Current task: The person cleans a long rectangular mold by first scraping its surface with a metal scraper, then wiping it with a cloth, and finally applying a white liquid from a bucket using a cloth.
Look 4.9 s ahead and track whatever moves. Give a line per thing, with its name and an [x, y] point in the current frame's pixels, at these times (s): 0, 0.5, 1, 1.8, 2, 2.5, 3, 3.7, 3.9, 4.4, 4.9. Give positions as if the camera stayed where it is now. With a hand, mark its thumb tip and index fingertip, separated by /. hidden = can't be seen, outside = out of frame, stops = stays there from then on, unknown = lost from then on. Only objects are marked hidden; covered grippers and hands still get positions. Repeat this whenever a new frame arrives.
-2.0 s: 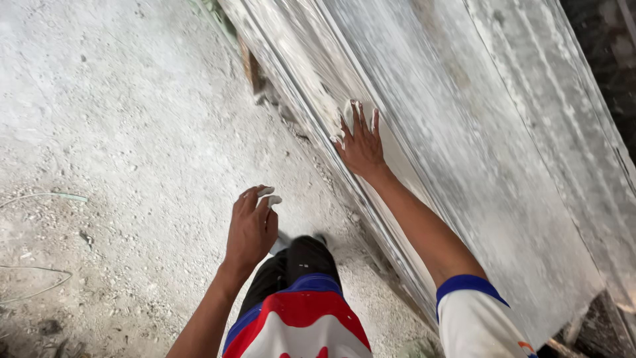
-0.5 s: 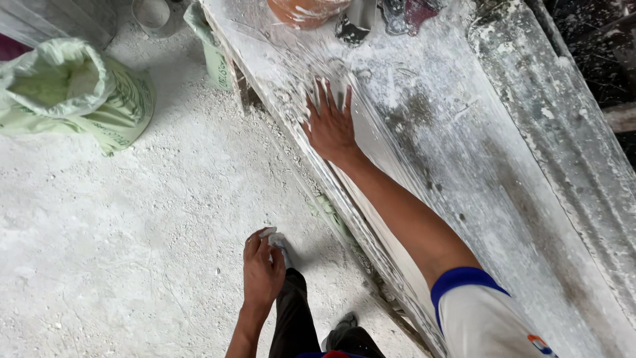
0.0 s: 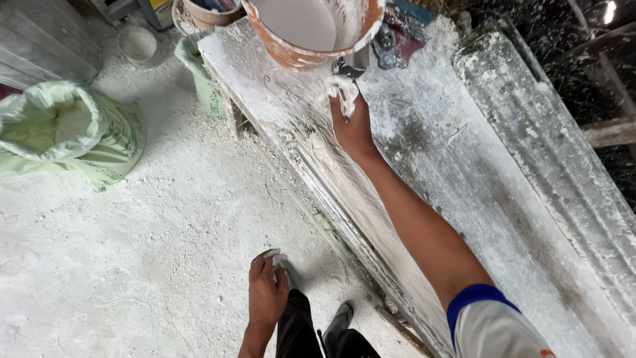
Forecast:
left hand: [279, 269]/[282, 257] [279, 261]/[282, 249] [288, 247]/[292, 235] [296, 239]/[302, 227] [330, 231]/[335, 219] [422, 268]/[424, 249] [444, 303]/[446, 283] [477, 345]/[466, 322] [457, 314]/[446, 288] [380, 228]/[369, 207] [365, 193]/[356, 177]
right hand: [331, 99]/[332, 87] [355, 168]/[354, 160] [381, 171]/[371, 172] [379, 186]/[385, 173] [405, 229]/[418, 213] [434, 273]/[438, 265] [448, 310]/[453, 305] [501, 348]/[494, 347] [492, 343]/[486, 336] [434, 288]/[442, 289] [368, 165]/[374, 138]

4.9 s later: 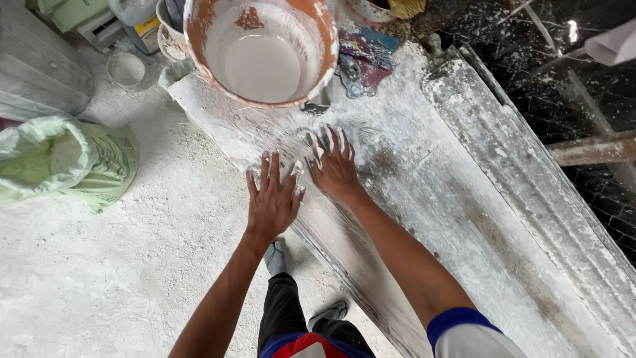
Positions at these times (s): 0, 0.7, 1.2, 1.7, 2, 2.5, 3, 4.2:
left hand: [299, 190]/[292, 173] [288, 244]/[272, 229] outside outside outside outside outside outside
right hand: [312, 161]/[317, 134] [365, 229]/[368, 211] [453, 328]/[453, 305] outside outside outside outside outside

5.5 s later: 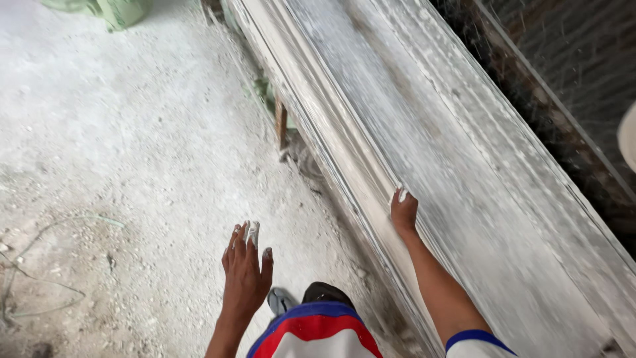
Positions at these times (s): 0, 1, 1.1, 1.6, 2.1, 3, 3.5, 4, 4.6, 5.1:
short green string: hidden hidden hidden hidden hidden outside outside [331, 20] outside outside
left hand: [267, 254]/[251, 229] [259, 81]/[262, 70] [264, 68]/[269, 59] [312, 54]/[321, 46] [323, 75]/[330, 66] [334, 79]/[338, 72] [339, 84]/[344, 78] [313, 38]/[315, 31] [238, 16]/[240, 23] outside
right hand: [397, 189]/[399, 197] [323, 103]/[326, 110] [320, 103]/[327, 106] [451, 52]/[456, 59] outside outside outside [340, 82]/[345, 79] [257, 45]/[263, 42] outside

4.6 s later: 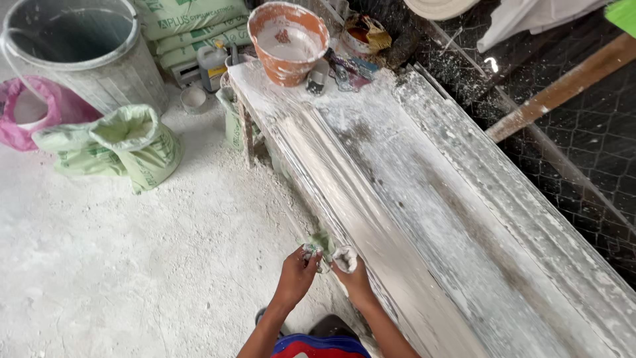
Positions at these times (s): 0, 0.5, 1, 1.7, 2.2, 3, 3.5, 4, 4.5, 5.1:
short green string: [323, 246] [283, 134] [290, 73] [292, 66] [291, 63] [299, 64] [299, 64] [299, 64] [299, 64] hidden
left hand: [318, 254]/[317, 258] [293, 178]/[291, 182] [300, 120]/[298, 120] [294, 120]/[291, 123] [298, 112]/[300, 108] [290, 126]/[290, 121] [284, 144]/[291, 141] [296, 146]/[301, 139] [301, 141]/[305, 137] [304, 140]/[308, 134]
right hand: [332, 263]/[337, 254] [295, 195]/[300, 190] [293, 148]/[307, 140] [294, 142]/[304, 142] [307, 140]/[316, 136] [312, 151]/[324, 152] [313, 155]/[324, 159] [313, 156]/[320, 160] [337, 204]/[342, 205] [332, 196]/[342, 190]

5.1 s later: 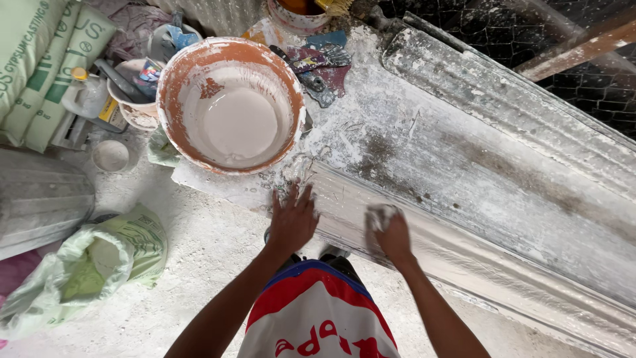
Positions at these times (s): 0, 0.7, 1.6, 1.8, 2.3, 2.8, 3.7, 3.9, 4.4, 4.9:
left hand: [319, 213]/[312, 197] [315, 212]/[309, 196] [317, 204]/[310, 184] [317, 202]/[309, 181] [316, 206]/[311, 194] [327, 217]/[321, 202] [325, 207]/[316, 193] [346, 220]/[340, 204] [332, 207]/[324, 194] [323, 202]/[317, 184]
right hand: [373, 224]/[376, 210] [323, 175]/[328, 169] [323, 199]/[317, 176] [325, 203]/[320, 177] [326, 201]/[324, 175] [338, 232]/[341, 206] [373, 232]/[381, 218] [368, 224]/[372, 206] [348, 227]/[347, 204] [328, 175]/[336, 165]

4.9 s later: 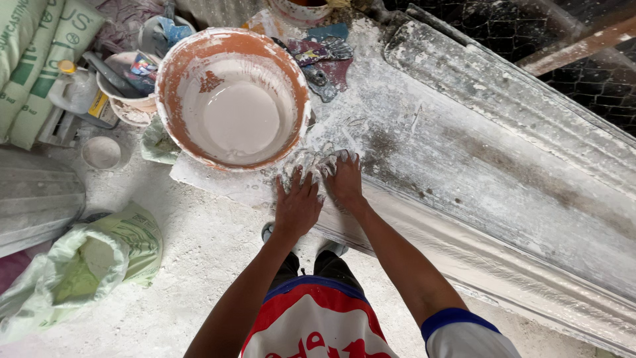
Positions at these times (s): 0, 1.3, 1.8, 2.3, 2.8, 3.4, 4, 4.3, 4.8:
left hand: [320, 200]/[314, 182] [277, 200]/[279, 183] [286, 198]/[288, 192] [265, 229]/[266, 216] [269, 230]/[268, 224] [239, 242]/[237, 239] [325, 213]/[318, 199] [345, 223]/[338, 207] [329, 210]/[321, 196]
right hand: [324, 172]/[332, 161] [337, 224]/[340, 201] [325, 224]/[328, 201] [326, 222]/[323, 202] [331, 222]/[329, 204] [329, 233]/[338, 224] [380, 238]/[396, 217] [350, 225]/[359, 200] [367, 229]/[381, 215]

